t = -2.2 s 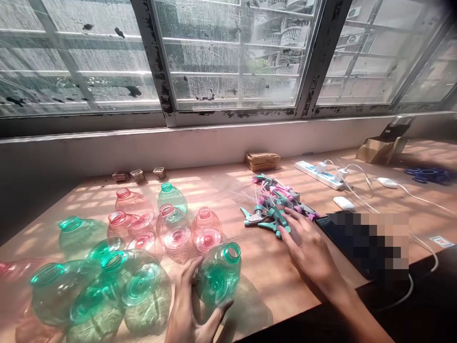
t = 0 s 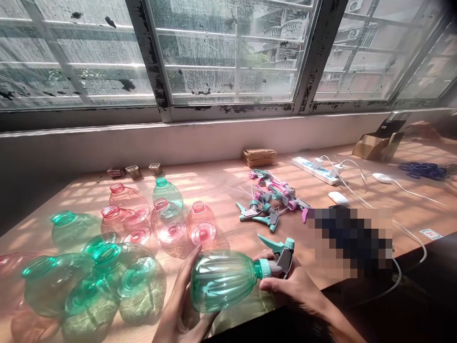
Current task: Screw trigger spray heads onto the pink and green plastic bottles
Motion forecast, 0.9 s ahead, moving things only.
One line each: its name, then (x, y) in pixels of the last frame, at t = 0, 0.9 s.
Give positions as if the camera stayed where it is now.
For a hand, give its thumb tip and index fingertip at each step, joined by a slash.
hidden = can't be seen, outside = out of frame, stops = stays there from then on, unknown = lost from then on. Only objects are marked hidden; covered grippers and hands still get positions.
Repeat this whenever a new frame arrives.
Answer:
right hand: (258, 286)/(257, 262) (260, 274)/(262, 263)

